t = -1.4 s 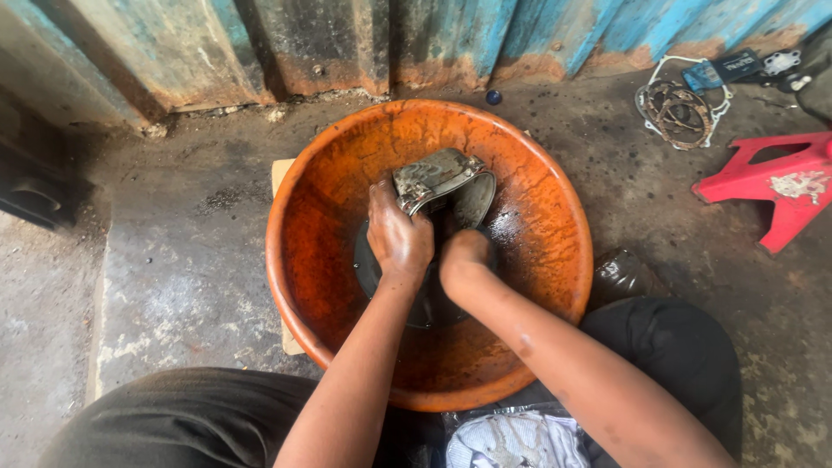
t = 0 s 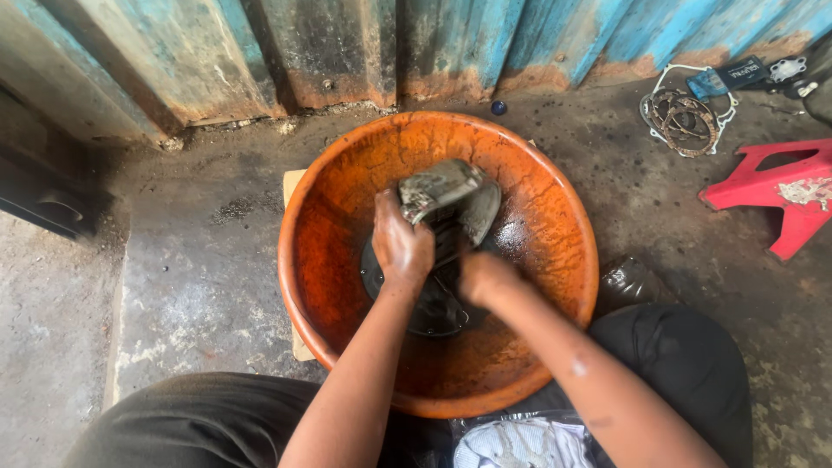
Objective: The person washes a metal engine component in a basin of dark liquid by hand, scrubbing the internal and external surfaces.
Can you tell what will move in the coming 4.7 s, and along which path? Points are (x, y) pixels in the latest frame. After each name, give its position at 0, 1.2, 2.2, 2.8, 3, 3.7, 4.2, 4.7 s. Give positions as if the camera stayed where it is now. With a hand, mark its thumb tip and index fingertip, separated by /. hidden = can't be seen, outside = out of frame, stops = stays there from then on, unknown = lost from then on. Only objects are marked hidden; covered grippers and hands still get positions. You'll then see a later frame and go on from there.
metal engine cover: (450, 203) (489, 206) (473, 183) (473, 185) (492, 193) (484, 163) (462, 183) (449, 207)
left hand: (414, 223)/(383, 189) (439, 214)/(423, 156) (416, 203)/(410, 156) (421, 210)/(413, 180) (425, 210)/(417, 179) (417, 207)/(399, 151) (422, 205)/(424, 205) (432, 216)/(395, 148)
right hand: (466, 282)/(462, 262) (590, 147)/(533, 148) (547, 161)/(520, 158) (543, 167)/(514, 158) (563, 154)/(530, 145) (563, 155)/(531, 158) (506, 184)/(502, 173) (491, 191)/(482, 160)

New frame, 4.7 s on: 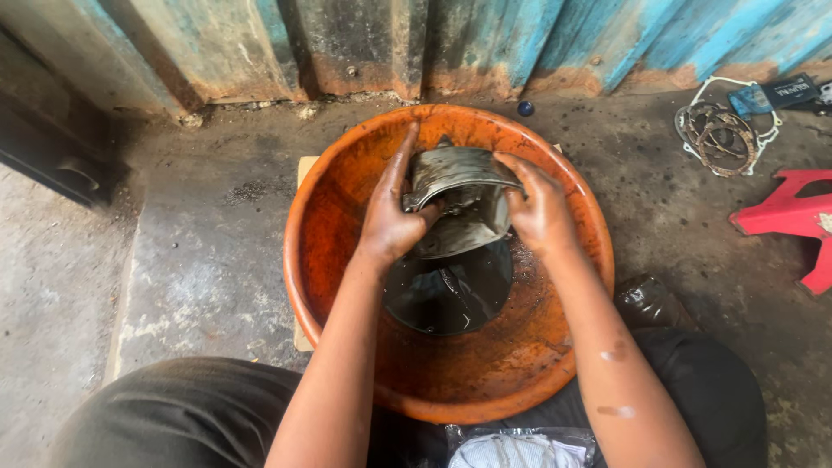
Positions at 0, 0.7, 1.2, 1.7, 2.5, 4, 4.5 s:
metal engine cover: (459, 200) (435, 203) (441, 205) (426, 203) (428, 205) (453, 212) (452, 199)
left hand: (439, 208)/(407, 132) (393, 192)/(369, 160) (408, 198)/(382, 159) (412, 206)/(390, 157) (401, 190)/(366, 171) (448, 224)/(412, 167) (441, 207)/(395, 163)
right hand: (505, 187)/(499, 153) (477, 286)/(487, 285) (455, 232)/(445, 242) (447, 220)/(445, 223) (490, 273)/(491, 247) (464, 252)/(466, 239) (461, 264)/(454, 256)

